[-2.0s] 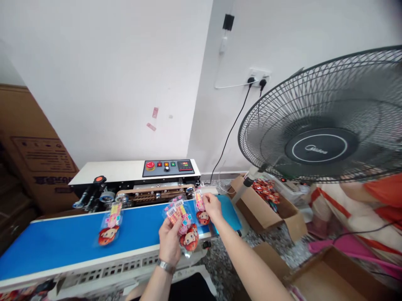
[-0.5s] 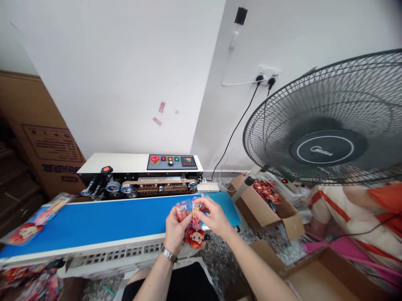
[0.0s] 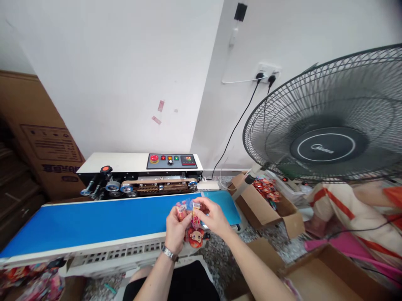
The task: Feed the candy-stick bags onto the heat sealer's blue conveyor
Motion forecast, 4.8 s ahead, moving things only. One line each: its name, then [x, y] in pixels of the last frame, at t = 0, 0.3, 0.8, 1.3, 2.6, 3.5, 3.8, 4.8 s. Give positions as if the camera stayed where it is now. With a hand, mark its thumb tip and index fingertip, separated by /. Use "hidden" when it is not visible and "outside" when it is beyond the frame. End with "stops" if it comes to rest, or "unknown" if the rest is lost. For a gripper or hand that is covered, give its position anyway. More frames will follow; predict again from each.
first bunch of candy-stick bags: [185, 219] [182, 216] [187, 221] [187, 219] [166, 209] hidden hidden hidden
pink candy-stick bag with cartoon face: [196, 223] [195, 219] [205, 201] [169, 203] hidden hidden hidden hidden
left hand: [192, 213]/[187, 209] [190, 211]/[184, 206] [185, 208]/[182, 207] [183, 207]/[186, 205] [196, 228]/[193, 220] [200, 242]/[193, 229] [198, 240]/[190, 229] [195, 239]/[189, 229]
right hand: [196, 210]/[193, 202] [197, 209]/[199, 199] [207, 192]/[208, 191] [190, 215]/[190, 212] [297, 295]/[288, 282] outside outside outside

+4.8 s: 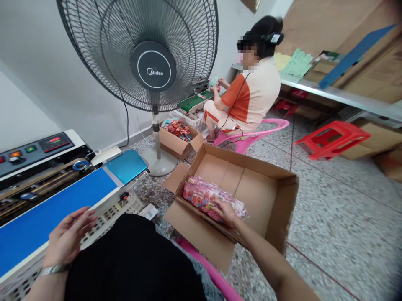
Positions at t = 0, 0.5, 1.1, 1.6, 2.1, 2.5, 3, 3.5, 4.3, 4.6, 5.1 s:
second bunch of candy-stick bags: [229, 210] [223, 210] [183, 205] [158, 209] [135, 211] [103, 206] [63, 193] [35, 205] [25, 207] [34, 206] [32, 210]
left hand: [91, 213]/[88, 209] [95, 212]/[91, 208] [168, 205]/[162, 183] [148, 198]/[152, 190] [127, 187]/[144, 180] [122, 197]/[119, 180] [81, 188]/[80, 178] [51, 199]/[52, 193] [53, 199]/[53, 192] [55, 199]/[51, 192] [52, 201]/[49, 195]
right hand: [213, 207]/[213, 205] [215, 201]/[217, 199] [186, 193]/[184, 188] [167, 192]/[159, 176] [140, 191]/[129, 176] [115, 168]/[112, 151] [98, 178]/[107, 168] unknown

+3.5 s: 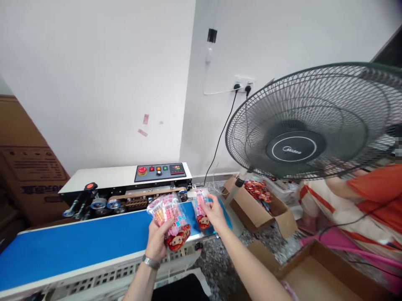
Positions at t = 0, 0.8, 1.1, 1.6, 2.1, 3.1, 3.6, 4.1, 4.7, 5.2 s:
second bunch of candy-stick bags: [171, 221] [169, 220] [171, 222] [169, 224] [161, 222] [164, 223] [171, 222] [167, 220] [168, 224] [168, 224]
pink candy-stick bag with cartoon face: hidden hidden hidden hidden [197, 210] [117, 228] [117, 228] hidden hidden hidden
pink candy-stick bag with cartoon face: hidden hidden hidden hidden hidden [193, 209] [148, 219] [148, 219] [148, 219] hidden
pink candy-stick bag with cartoon face: hidden hidden hidden hidden hidden hidden hidden [186, 210] [125, 226] [125, 226]
pink candy-stick bag with cartoon face: hidden hidden hidden hidden hidden hidden hidden hidden [181, 211] [194, 209]
left hand: [174, 218]/[170, 210] [175, 219]/[171, 209] [175, 220]/[170, 209] [173, 220]/[168, 210] [166, 218]/[161, 210] [173, 220]/[167, 212] [170, 217]/[170, 209] [170, 217]/[168, 210] stops

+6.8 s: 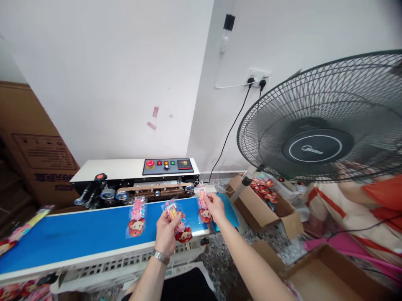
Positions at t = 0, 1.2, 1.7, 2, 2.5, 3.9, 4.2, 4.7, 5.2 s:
second bunch of candy-stick bags: [177, 222] [201, 204] [184, 209] [168, 213] hidden hidden hidden hidden hidden
third bunch of candy-stick bags: hidden hidden hidden hidden outside outside [270, 276] [200, 220] [180, 214]
pink candy-stick bag with cartoon face: [203, 205] [92, 225] [92, 225] hidden hidden hidden hidden hidden hidden
left hand: [181, 213]/[176, 209] [178, 210]/[178, 207] [181, 213]/[180, 208] [188, 223]/[187, 217] [198, 233]/[204, 234] [234, 263]/[227, 246] [275, 283]/[266, 251] [200, 214]/[200, 206] [182, 210]/[179, 205]
right hand: [203, 195]/[202, 197] [203, 197]/[203, 197] [187, 200]/[190, 192] [240, 240]/[238, 223] outside outside [271, 265]/[261, 238] [202, 218]/[207, 200] [205, 199]/[209, 195]

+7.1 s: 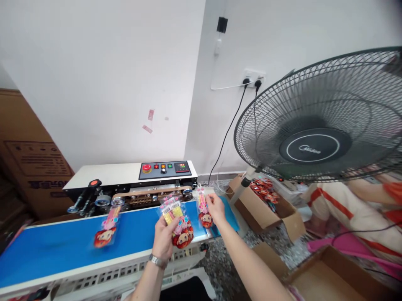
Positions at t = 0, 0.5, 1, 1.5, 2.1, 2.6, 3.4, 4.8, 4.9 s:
third bunch of candy-stick bags: [177, 221] [189, 229] [187, 235] [184, 230] [178, 223] [176, 223] [182, 228] [185, 232] [185, 233]
pink candy-stick bag with cartoon face: hidden hidden hidden hidden [191, 211] [140, 222] [140, 222] hidden hidden
pink candy-stick bag with cartoon face: hidden hidden hidden hidden hidden [196, 218] [164, 213] hidden hidden
left hand: [179, 217]/[176, 212] [190, 227]/[190, 219] [188, 233]/[190, 224] [186, 226]/[186, 218] [180, 217]/[177, 209] [180, 217]/[176, 211] [185, 220]/[186, 215] [188, 222]/[188, 219] [187, 222]/[188, 219]
right hand: [206, 195]/[205, 198] [208, 208]/[206, 209] [199, 213]/[196, 209] [198, 214]/[198, 214] [193, 199]/[194, 194] [200, 203]/[196, 203] [186, 212]/[181, 203] [187, 217]/[183, 212] [187, 217]/[184, 216]

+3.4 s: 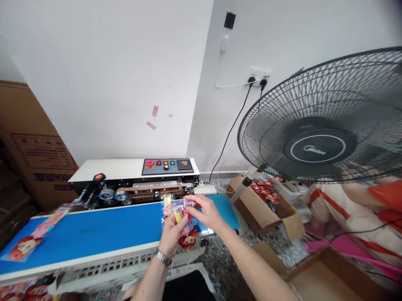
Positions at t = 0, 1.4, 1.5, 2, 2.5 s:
pink candy-stick bag with cartoon face: hidden hidden hidden [204, 209] [178, 202]
left hand: [188, 215]/[189, 210] [190, 217]/[190, 215] [189, 217]/[190, 214] [183, 213]/[180, 210] [178, 208]/[181, 207]
right hand: [189, 208]/[184, 198] [190, 212]/[186, 208] [190, 212]/[186, 211] [204, 200]/[205, 200] [190, 206]/[189, 197]

